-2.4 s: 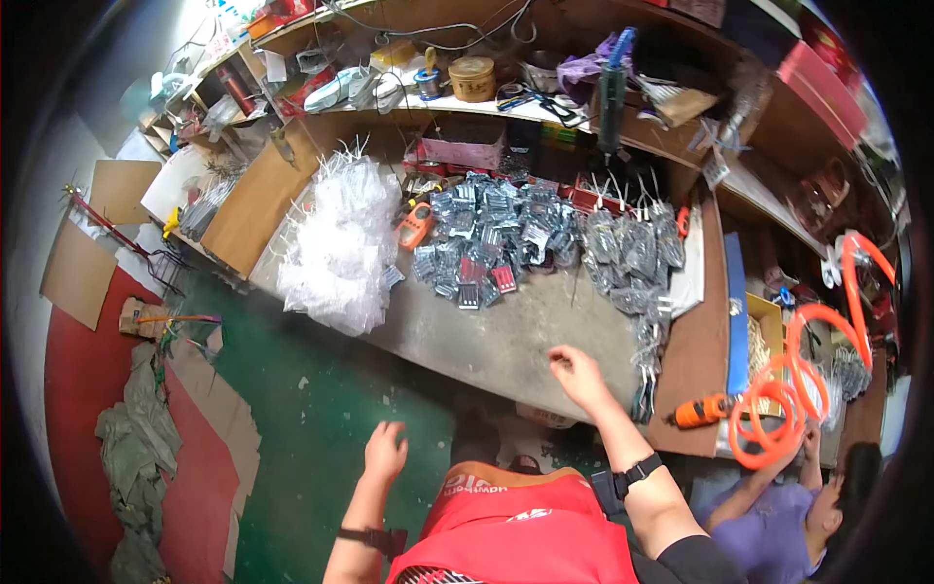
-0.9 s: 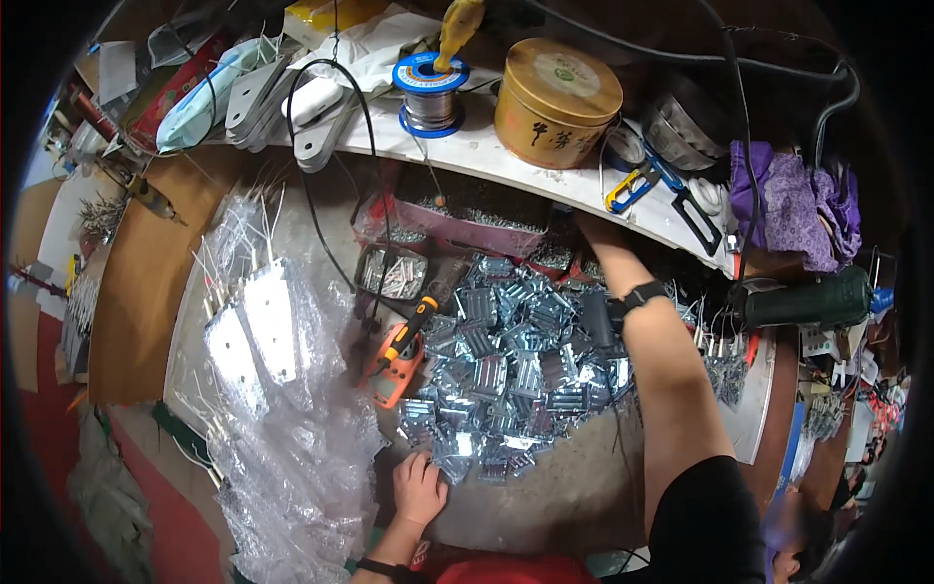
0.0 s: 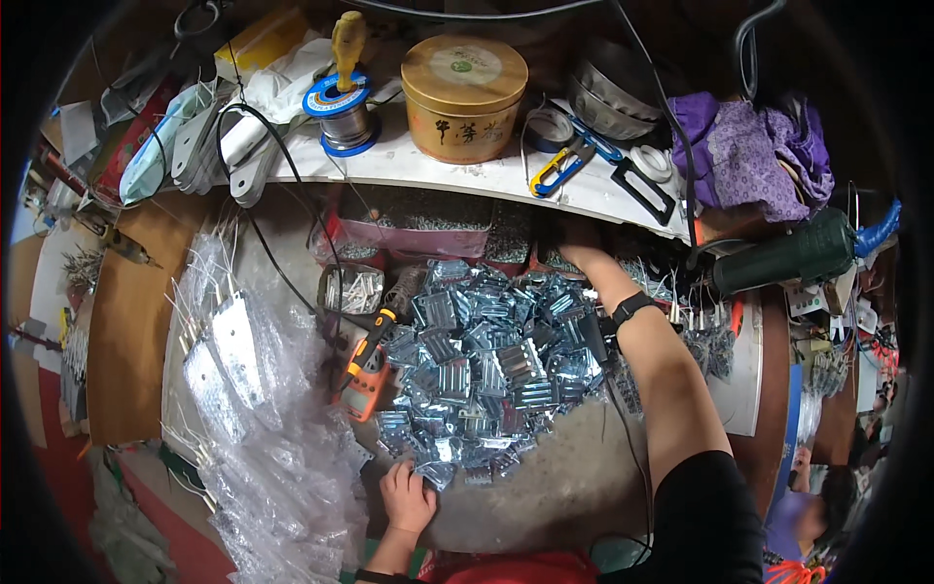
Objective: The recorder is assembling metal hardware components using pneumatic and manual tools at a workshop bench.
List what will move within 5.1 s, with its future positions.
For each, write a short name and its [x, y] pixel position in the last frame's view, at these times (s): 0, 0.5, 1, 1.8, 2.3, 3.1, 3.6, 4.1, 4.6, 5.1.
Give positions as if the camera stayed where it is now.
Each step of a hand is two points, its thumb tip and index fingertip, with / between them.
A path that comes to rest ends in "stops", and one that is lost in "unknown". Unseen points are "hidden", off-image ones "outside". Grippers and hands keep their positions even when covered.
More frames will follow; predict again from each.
handful of long silver screws: hidden hidden hidden hidden [572, 238] [575, 470] [560, 478] [565, 485] stops
left hand: [427, 489]/[419, 478] [428, 488]/[419, 476] [425, 488]/[418, 479] [423, 486]/[416, 473] [422, 487]/[414, 478] [416, 472]/[411, 459] [414, 474]/[409, 461] [415, 476]/[410, 462] [426, 489]/[419, 478] [439, 488]/[431, 475]
right hand: [548, 242]/[551, 213] [604, 225]/[619, 215] [541, 250]/[547, 216] [538, 252]/[543, 243] [574, 215]/[571, 219] [569, 474]/[575, 461] [550, 488]/[556, 472] [611, 413]/[614, 388] [489, 215]/[488, 194] [516, 226]/[517, 218]

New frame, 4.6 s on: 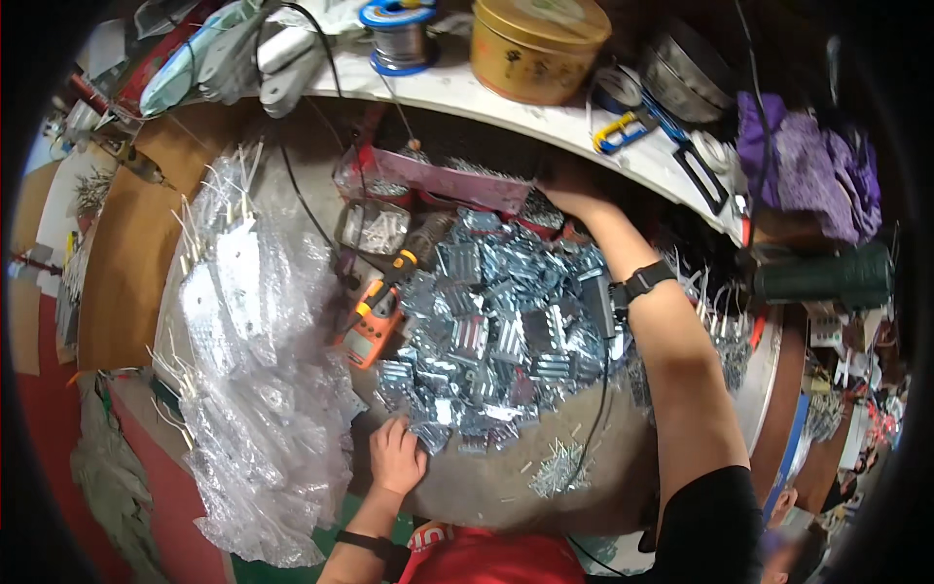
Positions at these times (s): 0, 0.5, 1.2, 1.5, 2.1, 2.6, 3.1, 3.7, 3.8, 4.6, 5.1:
handful of silver nuts: hidden hidden [606, 259] [467, 472] [396, 462] [402, 470] [399, 460] [399, 460] [399, 460] hidden hidden
handful of silver nuts: hidden hidden hidden hidden hidden hidden hidden hidden hidden [413, 442] [396, 415]
left hand: [418, 449]/[414, 436] [432, 450]/[426, 435] [429, 439]/[424, 423] [415, 454]/[408, 437] [420, 463]/[379, 434] [422, 454]/[387, 425] [420, 459]/[385, 430] [415, 467]/[382, 440] [413, 468]/[379, 442] [392, 434]/[377, 414] [391, 420]/[377, 398]
right hand: [536, 178]/[538, 158] [560, 196]/[561, 189] [605, 208]/[591, 219] [466, 426]/[454, 435] [393, 434]/[394, 427] [388, 485]/[389, 438] [562, 247]/[555, 228] [546, 167]/[545, 151] [540, 163]/[540, 167] [416, 431]/[415, 434] [397, 433]/[399, 429]

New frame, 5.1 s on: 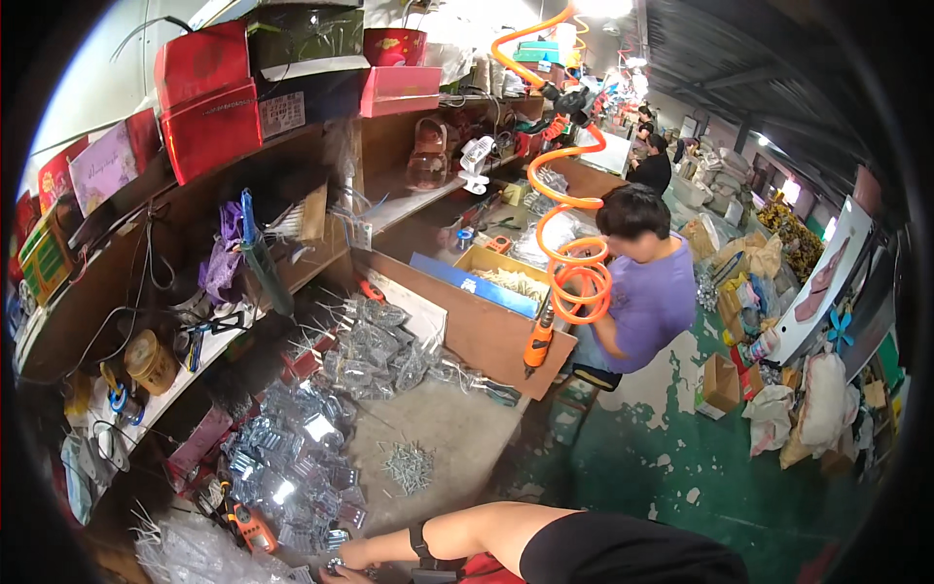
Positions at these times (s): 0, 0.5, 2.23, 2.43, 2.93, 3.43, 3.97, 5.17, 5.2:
left hand: [336, 566]/[319, 566] [330, 538]/[309, 541] [146, 335]/[146, 335] [147, 311]/[141, 312] [141, 322]/[136, 325] [139, 332]/[134, 336] [139, 346]/[134, 350] [119, 312]/[116, 303] [118, 316]/[113, 307]
right hand: [347, 567]/[351, 566] [334, 552]/[331, 549] [494, 473]/[494, 468] [491, 488]/[492, 485] [490, 489]/[485, 482] [490, 482]/[492, 481] [496, 488]/[499, 484] [504, 480]/[501, 475] [505, 481]/[501, 475]

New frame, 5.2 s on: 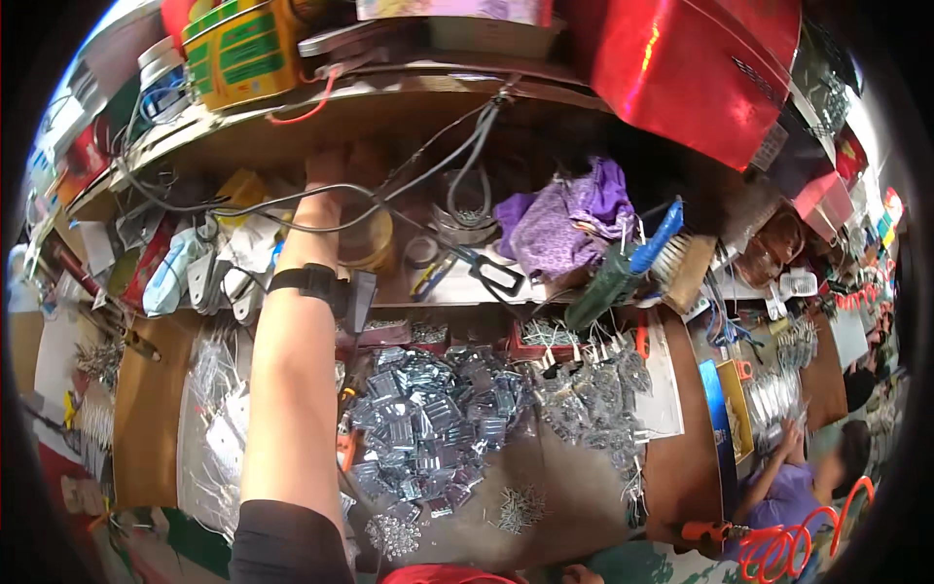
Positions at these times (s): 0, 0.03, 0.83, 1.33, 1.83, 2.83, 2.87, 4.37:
bunch of yellow rubber bands: hidden hidden hidden [398, 148] [366, 255] [376, 489] [376, 493] [386, 491]
left hand: [355, 145]/[357, 133] [351, 148]/[351, 134] [392, 145]/[390, 145] [377, 141]/[377, 130] [350, 258]/[351, 245] [368, 506]/[364, 483] [363, 515]/[360, 493] [214, 395]/[207, 383]
right hand: [565, 574]/[567, 566] [565, 574]/[566, 566] [568, 575]/[572, 566] [559, 583]/[563, 572] outside outside outside/[529, 583] [402, 529]/[401, 508]

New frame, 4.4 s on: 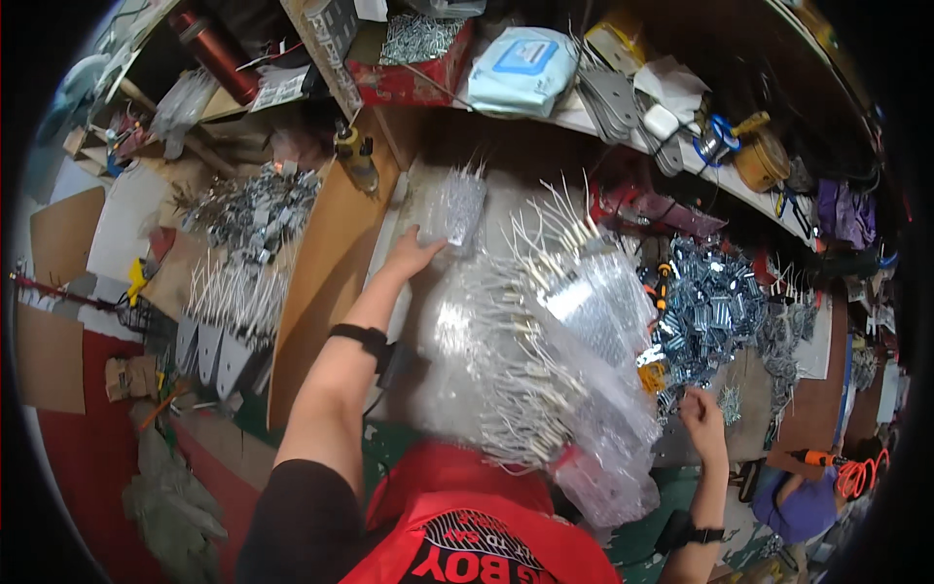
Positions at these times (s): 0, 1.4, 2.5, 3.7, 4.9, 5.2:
bubble-wrapped bundle of wired plates: [455, 212] [421, 255] [604, 283] [584, 273] [577, 269] [577, 269]
left hand: [445, 246]/[418, 231] [442, 255]/[445, 220] [636, 264]/[617, 248] [610, 238]/[594, 206] [607, 532]/[624, 526] [553, 521]/[565, 510]
right hand: [684, 414]/[686, 394] [616, 573]/[621, 564] [562, 566]/[568, 558] [540, 559]/[547, 553] outside [652, 538]/[659, 531]

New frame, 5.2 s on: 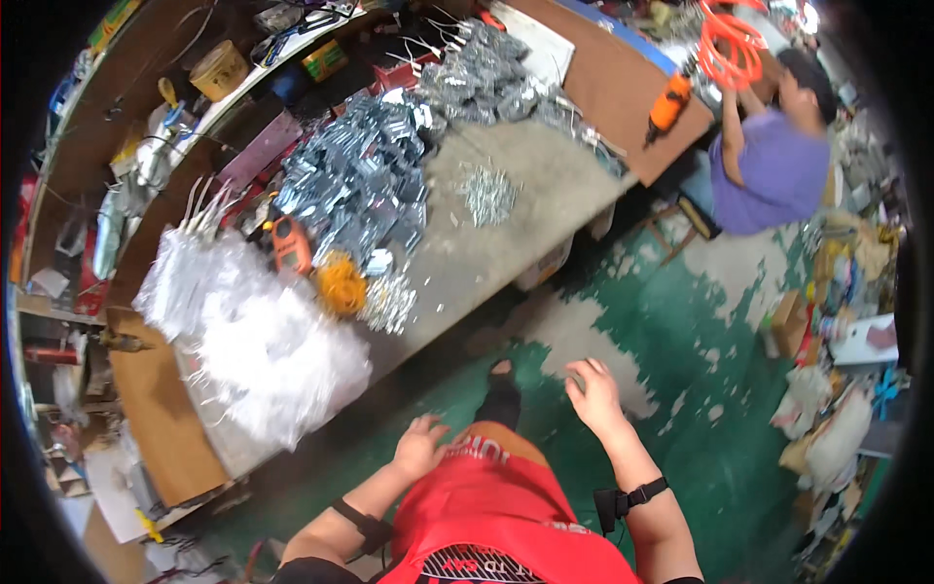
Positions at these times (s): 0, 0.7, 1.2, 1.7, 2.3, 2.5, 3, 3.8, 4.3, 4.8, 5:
stool with purple cover and yellow lettering: hidden hidden hidden [475, 372] [494, 386] [506, 412] [500, 389] hidden hidden hidden hidden
left hand: [444, 447]/[447, 429] [440, 357]/[439, 361] [451, 351]/[446, 356] [460, 418]/[454, 418] [470, 456]/[458, 479] [442, 436]/[449, 457] [446, 413]/[430, 436] [448, 390]/[429, 403] [423, 399]/[413, 406] [427, 406]/[425, 409] [428, 407]/[431, 408]
right hand: [570, 381]/[571, 368] [561, 203]/[552, 180] [570, 200]/[562, 178] [565, 188]/[556, 170] [566, 177]/[558, 158] [566, 191]/[556, 171] [569, 195]/[556, 177] [571, 198]/[562, 173] [565, 207]/[575, 181] [561, 220]/[562, 184] [560, 231]/[552, 191]

